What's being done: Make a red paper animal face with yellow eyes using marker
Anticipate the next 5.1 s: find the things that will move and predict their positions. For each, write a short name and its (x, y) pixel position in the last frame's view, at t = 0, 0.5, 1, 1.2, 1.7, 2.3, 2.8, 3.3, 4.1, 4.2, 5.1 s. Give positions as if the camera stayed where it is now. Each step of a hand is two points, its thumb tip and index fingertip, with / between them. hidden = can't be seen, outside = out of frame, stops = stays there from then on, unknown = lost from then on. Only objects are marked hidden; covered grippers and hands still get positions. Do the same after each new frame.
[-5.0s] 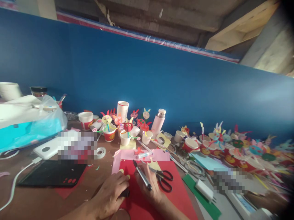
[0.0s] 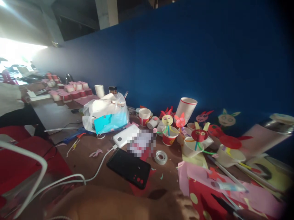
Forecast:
small yellow paper circle: hidden (207, 210) (207, 209) (207, 210) (209, 211) (211, 214) (211, 213) (211, 215) outside outside outside

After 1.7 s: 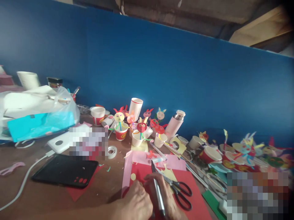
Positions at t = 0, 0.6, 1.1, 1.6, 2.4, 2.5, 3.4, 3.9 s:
black marker cap: hidden hidden hidden (137, 206) (136, 204) (136, 204) (137, 211) (137, 214)
small yellow paper circle: (140, 184) (140, 184) (140, 184) (140, 185) (144, 190) (144, 190) (141, 187) (140, 182)
left hand: (144, 208)/(143, 205) (141, 201)/(139, 199) (144, 200)/(137, 201) (136, 208)/(133, 203) (137, 201)/(139, 205) (137, 201)/(139, 205) (136, 211)/(134, 210) outside/(135, 210)
right hand: (150, 188)/(148, 180) (155, 188)/(147, 181) (156, 189)/(147, 182) (155, 188)/(149, 187) stops

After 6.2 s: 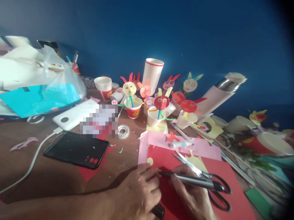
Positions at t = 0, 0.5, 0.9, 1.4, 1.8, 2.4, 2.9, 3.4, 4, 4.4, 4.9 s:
silver and black marker pen: (191, 180) (188, 180) (187, 180) (188, 181) (189, 182) (192, 186) (196, 187) (191, 182) (189, 181) (189, 184) (192, 187)
black marker cap: (158, 211) (158, 212) (159, 212) (159, 213) (158, 212) (159, 212) (158, 212) (158, 212) (147, 180) (149, 183) (149, 180)
left hand: (160, 215)/(156, 194) (163, 213)/(157, 193) (163, 216)/(156, 193) (161, 215)/(157, 192) (160, 213)/(158, 193) (159, 212)/(158, 193) (159, 214)/(157, 195) (159, 213)/(158, 194) (149, 185)/(152, 188) (147, 184)/(157, 185) (148, 183)/(157, 184)

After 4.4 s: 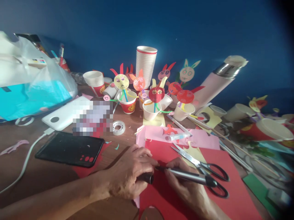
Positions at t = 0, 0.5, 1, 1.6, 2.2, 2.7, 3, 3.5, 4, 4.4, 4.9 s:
silver and black marker pen: (187, 175) (189, 178) (188, 181) (188, 181) (190, 179) (191, 178) (192, 179) (191, 182) (191, 182) (190, 186) (190, 186)
right hand: (167, 168)/(168, 173) (168, 169)/(168, 174) (166, 171)/(167, 176) (167, 170)/(168, 177) (170, 169)/(170, 175) (170, 170)/(171, 175) (170, 170)/(171, 176) (168, 171)/(170, 176) (168, 173)/(171, 178) stops

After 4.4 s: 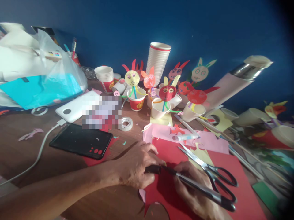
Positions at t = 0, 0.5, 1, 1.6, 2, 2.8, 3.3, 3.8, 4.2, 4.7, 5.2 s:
silver and black marker pen: (198, 186) (198, 186) (200, 188) (198, 187) (198, 187) (198, 185) (204, 184) (202, 185) (200, 184) (199, 184) (217, 174)
right hand: (177, 173)/(177, 176) (176, 173)/(177, 177) (177, 175)/(177, 177) (175, 174)/(176, 177) (175, 174)/(176, 176) (177, 171)/(177, 175) (179, 172)/(181, 175) (177, 172)/(179, 176) (177, 173)/(179, 177) (176, 171)/(177, 176) (197, 162)/(194, 158)

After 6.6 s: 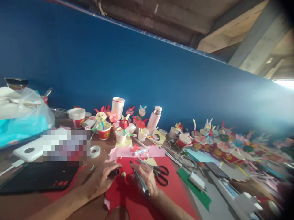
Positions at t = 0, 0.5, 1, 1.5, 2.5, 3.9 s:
silver and black marker pen: (140, 179) (139, 179) (139, 177) (140, 179) (145, 174) (146, 173)
black marker cap: (114, 173) (118, 170) (135, 129) (133, 174) (120, 199) (122, 191)
left hand: (119, 172)/(123, 169) (124, 171)/(124, 170) (145, 130)/(138, 138) (144, 178)/(138, 185) (124, 204)/(125, 185) (128, 194)/(128, 178)
right hand: (133, 176)/(131, 168) (135, 171)/(131, 165) (136, 170)/(132, 164) (135, 170)/(132, 169) (137, 168)/(136, 164) (137, 167)/(137, 165)

